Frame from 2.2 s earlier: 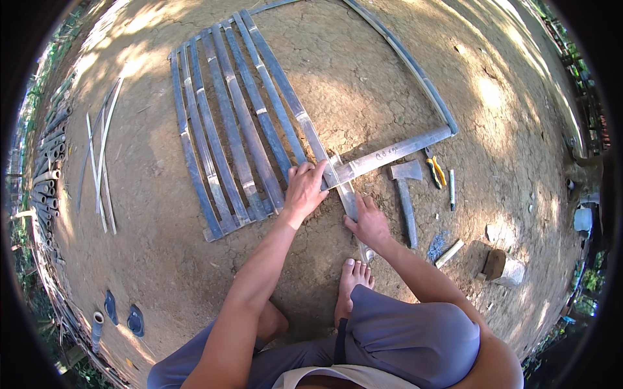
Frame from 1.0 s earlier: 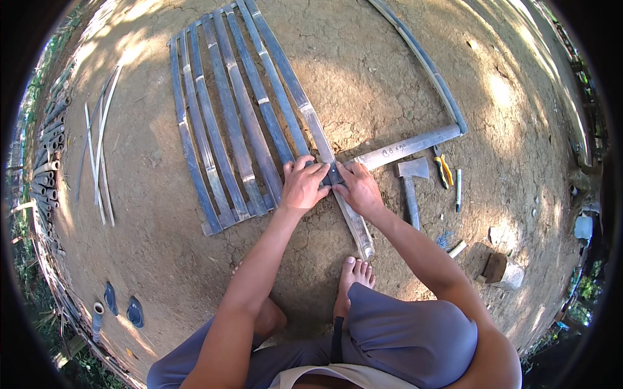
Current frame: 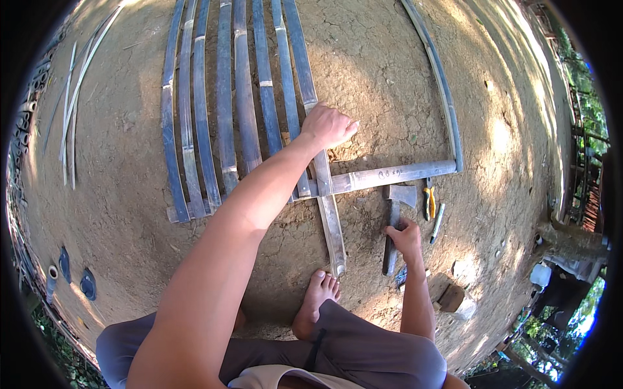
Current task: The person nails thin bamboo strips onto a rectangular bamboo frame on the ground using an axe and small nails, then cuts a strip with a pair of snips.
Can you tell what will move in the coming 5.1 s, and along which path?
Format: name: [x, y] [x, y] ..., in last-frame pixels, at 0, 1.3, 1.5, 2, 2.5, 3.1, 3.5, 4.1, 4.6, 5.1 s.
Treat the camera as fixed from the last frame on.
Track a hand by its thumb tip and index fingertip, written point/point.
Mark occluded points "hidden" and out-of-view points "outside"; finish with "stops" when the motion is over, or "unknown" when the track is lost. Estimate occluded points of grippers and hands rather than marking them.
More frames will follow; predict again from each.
axe: [394, 216] [364, 201] [371, 196] [422, 221] [389, 221] [380, 211] [395, 228] stops
short split bamboo piece: [330, 224] [330, 224] [330, 224] [330, 224] [330, 224] [330, 224] [327, 220] [339, 218] [339, 208] [340, 208]
left hand: [356, 125]/[336, 135] [362, 125]/[344, 136] [356, 125]/[338, 136] [356, 125]/[338, 136] [357, 123]/[339, 135] [352, 119]/[344, 121] [294, 199]/[302, 168] [286, 196]/[297, 171] [278, 198]/[292, 175] [278, 200]/[292, 177]
right hand: [388, 227]/[396, 225] [355, 222]/[367, 206] [355, 220]/[367, 201] [363, 217]/[376, 207] [353, 217]/[364, 206] [366, 223]/[379, 214] [325, 249]/[343, 236] [337, 244]/[340, 236] [328, 241]/[347, 224] [323, 239]/[344, 213]

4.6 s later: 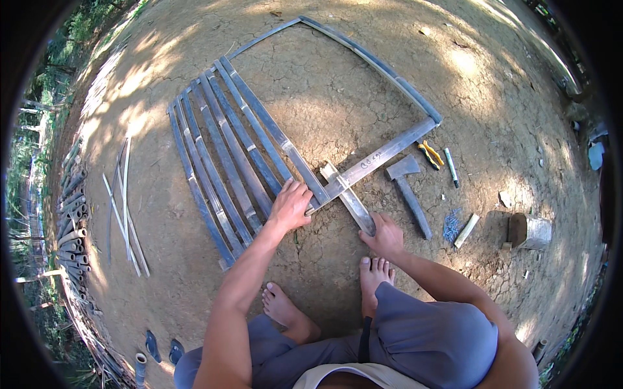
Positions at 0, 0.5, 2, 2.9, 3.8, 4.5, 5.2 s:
short split bamboo piece: [350, 200] [353, 199] [357, 216] stops
narrow dark bamboo strip: [112, 194] [112, 194] [112, 194] [112, 194] [119, 235] [148, 266] [124, 253]
curved pale bamboo strip: [126, 196] [126, 196] [126, 196] [125, 199] [176, 219] [211, 233] [211, 233]
thin pale bamboo strip: [120, 224] [120, 224] [120, 224] [110, 221] [106, 262] [151, 236] [151, 236]
gray-backed bamboo strip: [129, 219] [129, 219] [129, 219] [115, 213] [131, 241] [168, 253] [168, 253]
left hand: [307, 219]/[308, 196] [307, 219]/[309, 198] [154, 257]/[130, 255] [146, 249]/[143, 252] [192, 318]/[185, 315] [188, 263]/[199, 271] [181, 274]/[192, 263]
right hand: [362, 234]/[372, 213] [358, 234]/[365, 206] [456, 247]/[463, 222] [438, 256]/[445, 236] [443, 200]/[442, 180] [255, 202]/[247, 191] [177, 243]/[176, 228]

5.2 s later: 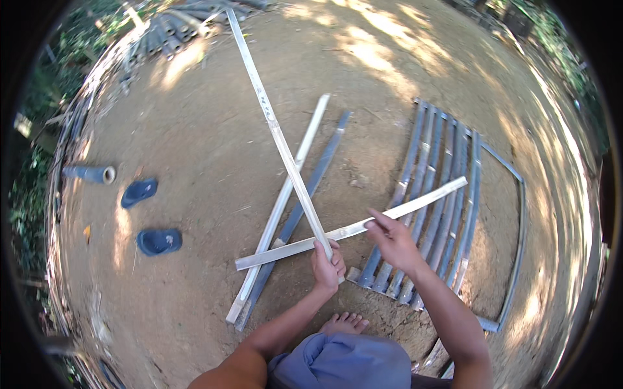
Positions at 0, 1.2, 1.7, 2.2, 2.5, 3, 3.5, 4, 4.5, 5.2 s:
narrow dark bamboo strip: [279, 141] [479, 244] [486, 237] stops
curved pale bamboo strip: [358, 228] [371, 196] [343, 174] [309, 183] stops
left hand: [314, 240]/[334, 244] [412, 222]/[410, 204] [358, 190]/[354, 179] [436, 248]/[431, 235] [434, 247]/[426, 236] [432, 240]/[427, 229] [416, 224]/[408, 212] [421, 224]/[413, 212] [430, 233]/[418, 225] [439, 242]/[431, 229]
right hand: [365, 228]/[367, 210] [464, 276]/[464, 274] [451, 258]/[459, 246] [439, 251]/[450, 238] stops

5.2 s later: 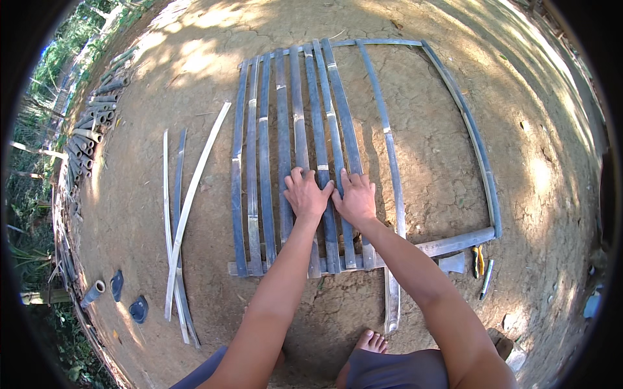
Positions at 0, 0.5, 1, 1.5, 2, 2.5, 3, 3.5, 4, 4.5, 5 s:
narrow dark bamboo strip: [388, 139] [388, 139] [388, 139] [391, 139] [378, 143] [372, 152] [371, 148] [371, 143] stops
left hand: [328, 184]/[311, 175] [333, 187]/[317, 173] [353, 203]/[345, 184] [366, 254]/[360, 235] [369, 266]/[365, 247] [377, 273]/[374, 250] [383, 266]/[381, 247] stops
right hand: [336, 192]/[345, 170] [352, 179]/[365, 165] [353, 179]/[362, 169] [395, 191]/[402, 181] [381, 191]/[385, 181] [374, 189]/[378, 179] stops

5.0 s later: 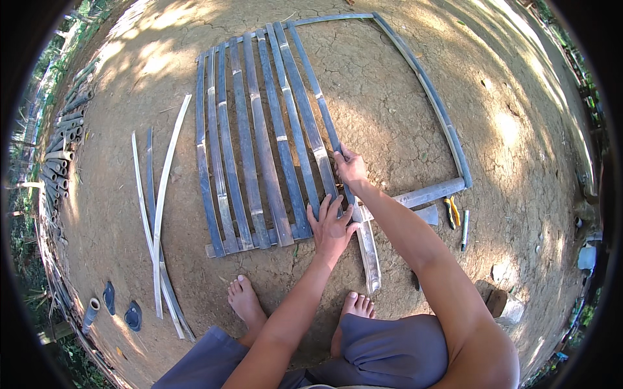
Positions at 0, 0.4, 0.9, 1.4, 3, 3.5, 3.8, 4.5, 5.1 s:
narrow dark bamboo strip: [324, 110] [320, 109] [323, 108] [321, 108] hidden [321, 108] [326, 107] [328, 124] [328, 124]
left hand: [356, 228]/[350, 209] [356, 227]/[349, 208] [325, 160]/[313, 162] [324, 138]/[311, 144] [313, 136]/[301, 131] [299, 159]/[282, 141] [222, 262]/[213, 238] [200, 308]/[198, 290] [334, 197]/[342, 187]

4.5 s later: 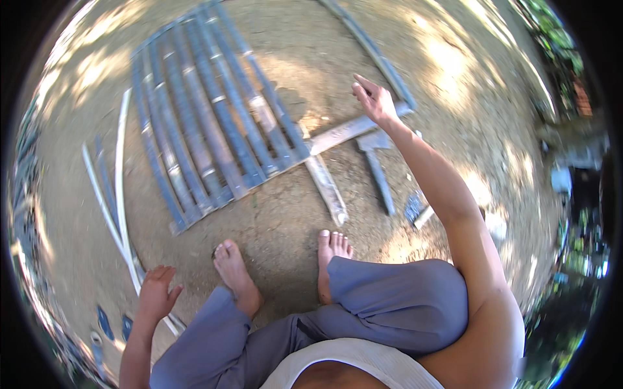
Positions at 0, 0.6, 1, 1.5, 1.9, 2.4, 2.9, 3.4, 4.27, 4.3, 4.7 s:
axe: [377, 165] [377, 165] [377, 165] [377, 165] [377, 165] [377, 165] [377, 165] [377, 165] [375, 166] [375, 163] [325, 151]
small nail: hidden hidden hidden [423, 189] [386, 175] [328, 154] [299, 146] [297, 147] [304, 147] stops
left hand: [180, 290]/[173, 271] [282, 142]/[289, 131] [299, 141]/[309, 134] [324, 172]/[326, 159] [370, 187]/[372, 177] [316, 153]/[317, 149] [301, 153]/[298, 150] [300, 152]/[297, 149] [306, 152]/[305, 152] stops
right hand: [355, 86]/[357, 76] [413, 203]/[414, 196] [419, 197]/[418, 196] [423, 192]/[423, 187] [386, 177]/[385, 170] [335, 163]/[331, 155] [301, 145]/[301, 143] [299, 146]/[299, 143] [377, 181]/[385, 180] [377, 180]/[385, 180] [342, 180]/[347, 153]

